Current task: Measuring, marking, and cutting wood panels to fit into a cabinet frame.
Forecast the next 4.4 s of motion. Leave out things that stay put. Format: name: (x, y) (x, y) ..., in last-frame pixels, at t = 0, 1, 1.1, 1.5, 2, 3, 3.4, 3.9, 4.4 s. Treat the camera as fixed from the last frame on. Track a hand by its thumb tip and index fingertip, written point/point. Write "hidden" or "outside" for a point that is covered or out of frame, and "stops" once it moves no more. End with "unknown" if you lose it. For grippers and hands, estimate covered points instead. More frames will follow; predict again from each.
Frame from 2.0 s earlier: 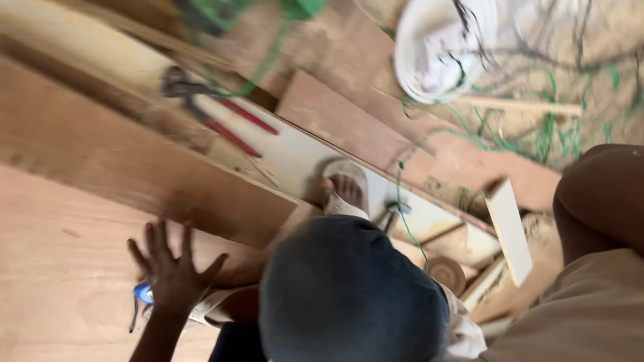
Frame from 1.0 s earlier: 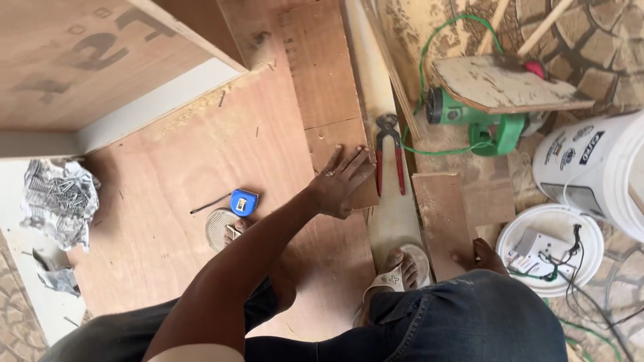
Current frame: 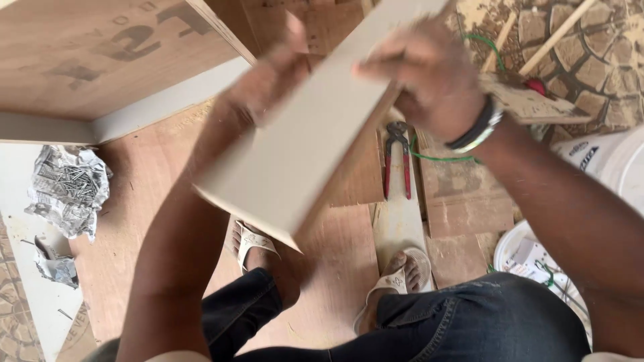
white-faced plywood board: (322, 121) (351, 114) (339, 104) (342, 98) (339, 96) (337, 113) (337, 115) (334, 109) (331, 106)
left hand: (298, 27)/(352, 76) (351, 94)/(329, 86) (345, 102)/(331, 105) (333, 101)/(328, 107) (330, 98)/(326, 101) (327, 101)/(325, 104) stops
right hand: (385, 79)/(367, 73) (379, 149)/(379, 161) (366, 139)/(368, 150) (388, 150)/(398, 142) (384, 151)/(392, 146) (393, 155)/(399, 148) (368, 194)/(366, 205) (365, 191)/(365, 195) (363, 193)/(367, 194)

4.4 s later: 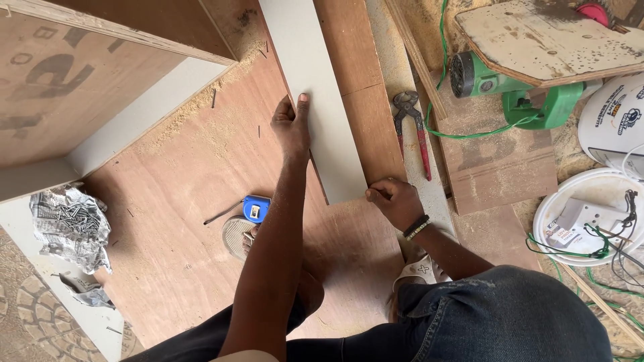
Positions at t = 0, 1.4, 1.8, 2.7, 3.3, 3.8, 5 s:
white-faced plywood board: (314, 93) (314, 89) (313, 89) (322, 93) (309, 38) stops
green circular saw: (528, 75) (528, 75) (528, 75) (528, 75) (528, 75) (550, 34) (478, 152)
left hand: (304, 96)/(303, 96) (302, 91)/(301, 87) (303, 92)/(302, 88) (345, 150)/(315, 53) (350, 141)/(321, 40) (356, 133)/(320, 34) (359, 135)/(329, 41)
right hand: (368, 192)/(372, 191) (371, 186)/(374, 184) (371, 187)/(374, 185) (370, 186)/(375, 183) (381, 177)/(384, 171) (541, 92)/(514, 94) (478, 214)/(445, 217)

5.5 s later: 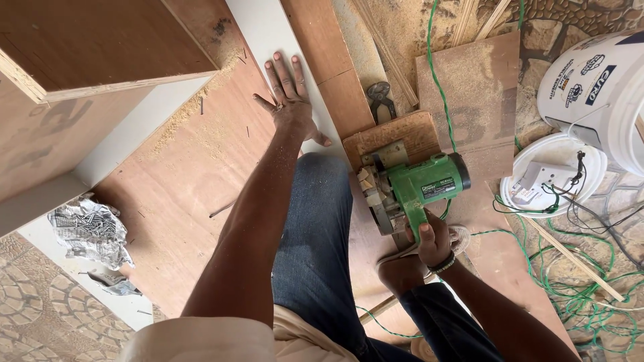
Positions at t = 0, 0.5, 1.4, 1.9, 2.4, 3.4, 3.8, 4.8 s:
brown plywood strip: (332, 62) (332, 62) (332, 62) (332, 62) (332, 62) (332, 62) (332, 62) (344, 43)
green circular saw: (409, 184) (399, 167) (363, 93) (329, 35) outside outside outside (391, 2)
left hand: (332, 145)/(292, 59) (330, 144)/(290, 59) (328, 139)/(286, 61) (327, 137)/(286, 55) (325, 132)/(282, 52) (307, 108)/(285, 44) (307, 93)/(287, 42) (327, 130)/(288, 43)
right hand: (428, 223)/(406, 221) (422, 206)/(401, 206) (397, 134)/(377, 142) (379, 79)/(360, 95) (346, 2)/(331, 32) outside outside (356, 99)/(369, 86)

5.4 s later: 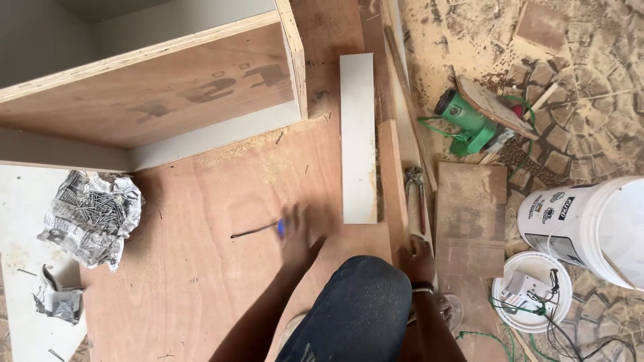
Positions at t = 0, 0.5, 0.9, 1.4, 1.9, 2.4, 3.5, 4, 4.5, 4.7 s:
brown plywood strip: (394, 186) (386, 186) (377, 66) (243, 159) (139, 148) (143, 131) (158, 117) (150, 137) (152, 128) (153, 124)
left hand: (328, 237)/(304, 204) (295, 285)/(264, 242) (298, 283)/(271, 238) (188, 170)/(198, 159) (129, 151)/(149, 152) (111, 130)/(146, 138) (97, 134)/(127, 138) (112, 149)/(119, 146) (105, 142)/(116, 141) (99, 137)/(108, 138)
right hand: (405, 247)/(413, 239) (420, 213)/(421, 213) (414, 114)/(436, 83) (337, 150)/(318, 106) (304, 104)/(300, 75) (332, 97)/(332, 96) (291, 84)/(298, 81) (279, 78)/(286, 74) (290, 73)/(300, 70) (295, 71)/(302, 72)

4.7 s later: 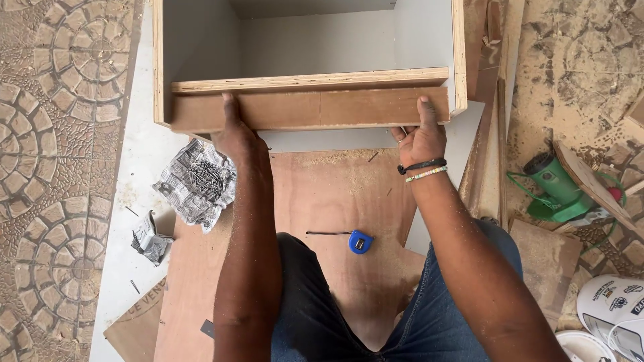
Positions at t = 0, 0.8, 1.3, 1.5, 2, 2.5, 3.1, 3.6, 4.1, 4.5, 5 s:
brown plywood strip: (312, 110) (322, 117) (335, 107) (336, 102) (314, 104) (314, 107) (314, 111) (313, 105) (309, 105) stops
left hand: (226, 94)/(226, 96) (217, 106)/(214, 107) (217, 102)/(225, 102) (229, 93)/(233, 99) (223, 90)/(225, 90) (219, 84)/(228, 85) (219, 92)/(227, 88) (223, 90)/(230, 89) (220, 91)/(228, 86) (217, 91)/(224, 87) (219, 93)/(226, 91)
right hand: (424, 98)/(420, 98) (435, 102)/(431, 97) (463, 95)/(445, 86) (453, 95)/(440, 91) (440, 103)/(433, 98) (440, 121)/(426, 113) (431, 119)/(415, 115) (430, 109)/(414, 106) (427, 107)/(412, 104) (421, 106)/(407, 103) (416, 107)/(405, 106)

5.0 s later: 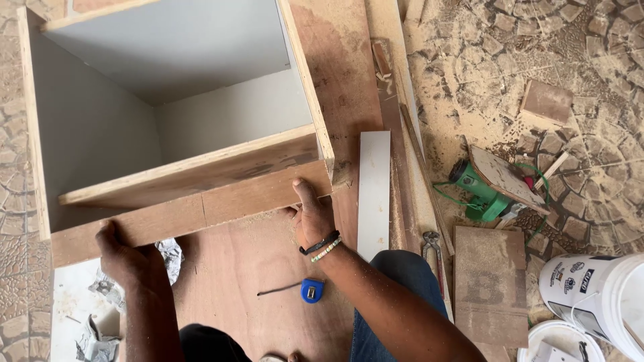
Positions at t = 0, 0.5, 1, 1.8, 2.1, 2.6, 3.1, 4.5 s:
brown plywood strip: (196, 211) (197, 216) (194, 210) (229, 191) (235, 193) (236, 182) (230, 187) (235, 217)
left hand: (105, 227)/(119, 220) (102, 235)/(115, 223) (82, 245)/(94, 221) (126, 214)/(130, 218) (118, 213)/(138, 220) (131, 195)/(152, 198) (243, 236)/(191, 192) (234, 227)/(230, 189)
right hand: (298, 182)/(295, 180) (296, 186)/(291, 174) (300, 182)/(291, 174) (318, 157)/(320, 157) (332, 144)/(331, 145) (334, 137)/(343, 146) (316, 148)/(327, 156) (345, 204)/(332, 172)

